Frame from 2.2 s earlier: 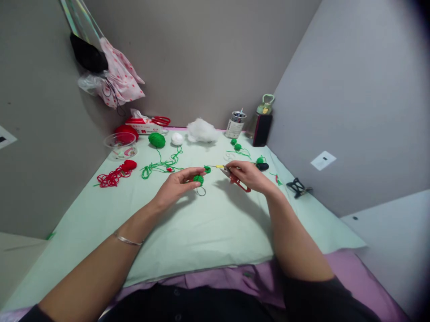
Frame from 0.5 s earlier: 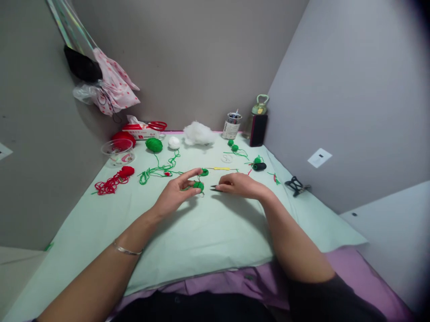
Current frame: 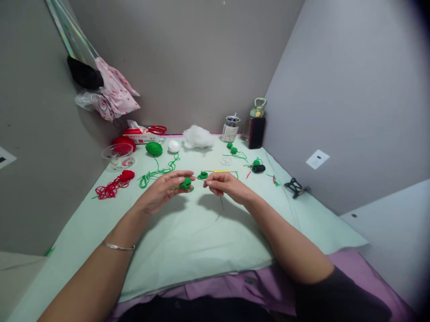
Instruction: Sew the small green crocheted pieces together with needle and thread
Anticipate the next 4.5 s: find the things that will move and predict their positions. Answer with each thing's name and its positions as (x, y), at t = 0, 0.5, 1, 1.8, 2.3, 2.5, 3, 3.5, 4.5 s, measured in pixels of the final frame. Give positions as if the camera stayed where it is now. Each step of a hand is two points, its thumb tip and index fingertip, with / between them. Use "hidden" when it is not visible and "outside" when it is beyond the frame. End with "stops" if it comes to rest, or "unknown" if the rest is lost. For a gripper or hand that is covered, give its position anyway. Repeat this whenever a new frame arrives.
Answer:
small green crocheted ball: (186, 183) (167, 180) hidden hidden hidden hidden (162, 184) stops
needle with black thread: (210, 188) (204, 182) (202, 181) (192, 178) (190, 178) (194, 205) (212, 185) (212, 177) (211, 189)
left hand: (187, 177)/(193, 174) (183, 177)/(184, 177) (191, 180)/(194, 187) (167, 165)/(168, 164) (159, 163)/(162, 162) (165, 164)/(167, 162) (202, 199)/(203, 201) (202, 196)/(194, 197) (202, 201)/(196, 200)
right hand: (206, 183)/(204, 187) (206, 182)/(206, 188) (206, 181)/(207, 187) (199, 192)/(198, 195) (203, 189)/(204, 194) (197, 202)/(197, 209) (218, 178)/(217, 185) (224, 164)/(229, 166) (223, 162)/(227, 169)

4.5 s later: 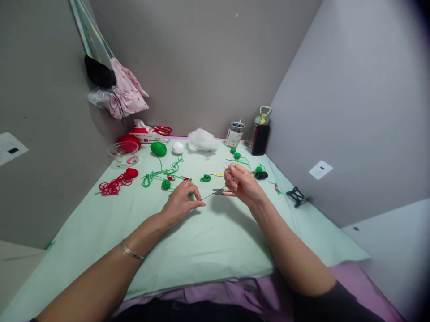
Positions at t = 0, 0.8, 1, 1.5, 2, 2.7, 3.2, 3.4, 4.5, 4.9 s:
green crocheted ball with yarn tail: (237, 156) (237, 156) (237, 156) (237, 153) (195, 185) (192, 179) (197, 185) (194, 183) (193, 181) (196, 184)
needle with black thread: (215, 192) (222, 178) (249, 149) hidden hidden (199, 194) (202, 201) stops
left hand: (205, 204)/(199, 202) (196, 182)/(187, 177) (200, 187)/(196, 179) (202, 189)/(200, 185) (195, 175)/(204, 185) (190, 173)/(191, 180) (201, 182)/(192, 182) (202, 184)/(195, 178) (198, 184)/(197, 177) (201, 190)/(198, 181)
right hand: (229, 167)/(232, 174) (238, 155)/(242, 161) (243, 138)/(249, 144) (232, 153)/(239, 153) (198, 189)/(207, 189) (199, 192)/(199, 200) (198, 193)/(203, 201) (198, 192)/(203, 200) (202, 191)/(197, 191) (201, 190)/(202, 191)

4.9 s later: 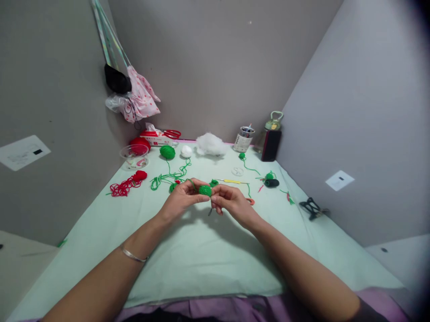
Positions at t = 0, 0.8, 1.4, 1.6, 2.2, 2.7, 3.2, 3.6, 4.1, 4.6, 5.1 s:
green crocheted ball with yarn tail: (205, 191) (203, 187) (209, 192) (209, 194) (210, 195) (206, 189) (211, 198) (214, 200) (212, 201) (214, 201) (217, 204)
needle with black thread: (211, 207) (213, 205) (213, 206) (211, 208) (211, 209) (216, 202) (219, 197) (226, 185) (230, 182) (238, 179) (238, 180)
left hand: (210, 197)/(207, 187) (208, 188)/(205, 186) (214, 199)/(211, 191) (215, 201)/(211, 192) (215, 202)/(212, 192) (208, 189)/(204, 184) (215, 201)/(215, 194) (216, 200)/(217, 193) (214, 195)/(219, 194) (216, 205)/(220, 197) (220, 211)/(222, 200)
right hand: (210, 197)/(211, 198) (212, 198)/(207, 196) (213, 196)/(213, 191) (214, 198)/(211, 191) (219, 201)/(209, 184) (222, 190)/(216, 187) (215, 194)/(215, 194) (235, 173)/(237, 175) (237, 170)/(239, 170) (249, 168)/(251, 166) (248, 169)/(253, 167)

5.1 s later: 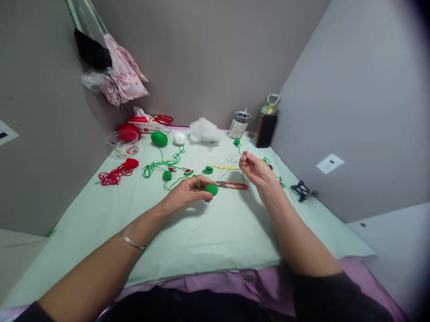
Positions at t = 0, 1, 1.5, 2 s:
green crocheted ball with yarn tail: (211, 190) (195, 170) (195, 169) (192, 167)
needle with black thread: (232, 165) (203, 184) (202, 183) (210, 177)
left hand: (213, 195)/(215, 185) (200, 175)/(196, 165) (200, 175)/(196, 165) (197, 171)/(192, 163)
right hand: (243, 154)/(247, 152) (206, 186)/(208, 189) (205, 183)/(206, 185) (215, 173)/(211, 167)

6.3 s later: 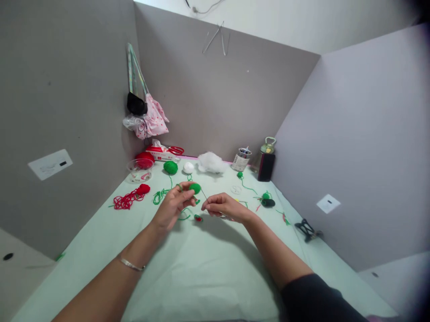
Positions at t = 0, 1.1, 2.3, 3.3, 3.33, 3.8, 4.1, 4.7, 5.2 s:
green crocheted ball with yarn tail: (195, 189) (203, 205) (204, 206) (205, 207) (205, 207) (205, 207) (204, 207) (202, 196) (204, 198)
needle with black thread: (205, 199) (234, 188) (233, 196) (233, 196) (233, 196) (233, 197) (235, 197) (209, 208) (210, 208)
left hand: (195, 190)/(194, 184) (205, 210)/(204, 198) (205, 210)/(206, 198) (206, 212)/(207, 200) (206, 212)/(207, 200) (206, 212)/(207, 199) (205, 212)/(206, 198) (205, 201)/(199, 193) (209, 203)/(201, 195)
right hand: (206, 207)/(202, 210) (253, 182)/(249, 179) (243, 189)/(240, 183) (240, 190)/(239, 185) (240, 190)/(238, 185) (240, 188)/(235, 186) (244, 188)/(240, 188) (214, 214)/(211, 216) (212, 213)/(210, 216)

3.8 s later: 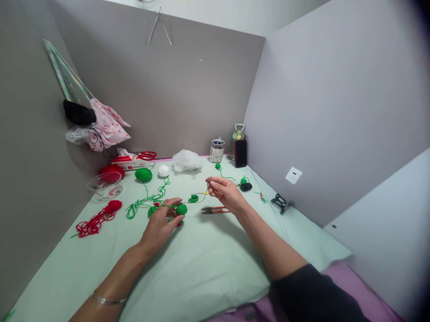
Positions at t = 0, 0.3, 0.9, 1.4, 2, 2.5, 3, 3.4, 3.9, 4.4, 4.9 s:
green crocheted ball with yarn tail: (181, 209) (180, 209) (173, 200) (175, 201) (177, 202) (180, 204) (183, 208) (189, 215) (192, 216) (182, 205) (181, 203)
needle with black thread: (205, 192) (205, 193) (178, 211) (182, 210) (182, 210) (183, 209) (187, 208) (195, 203) (206, 196) (191, 206) (188, 208)
left hand: (182, 214)/(182, 201) (182, 214)/(182, 200) (177, 204)/(171, 197) (180, 205)/(173, 198) (180, 207)/(176, 199) (181, 207)/(178, 203) (187, 214)/(186, 206) (191, 220)/(193, 210) (195, 222)/(196, 211) (183, 207)/(183, 199) (180, 207)/(181, 198)
right hand: (209, 183)/(206, 181) (211, 182)/(209, 182) (183, 216)/(182, 219) (183, 215)/(184, 218) (183, 214)/(184, 217) (183, 213)/(184, 216) (188, 210)/(189, 212) (198, 193)/(202, 196) (215, 180)/(218, 182) (194, 204)/(194, 208) (193, 211)/(192, 216)

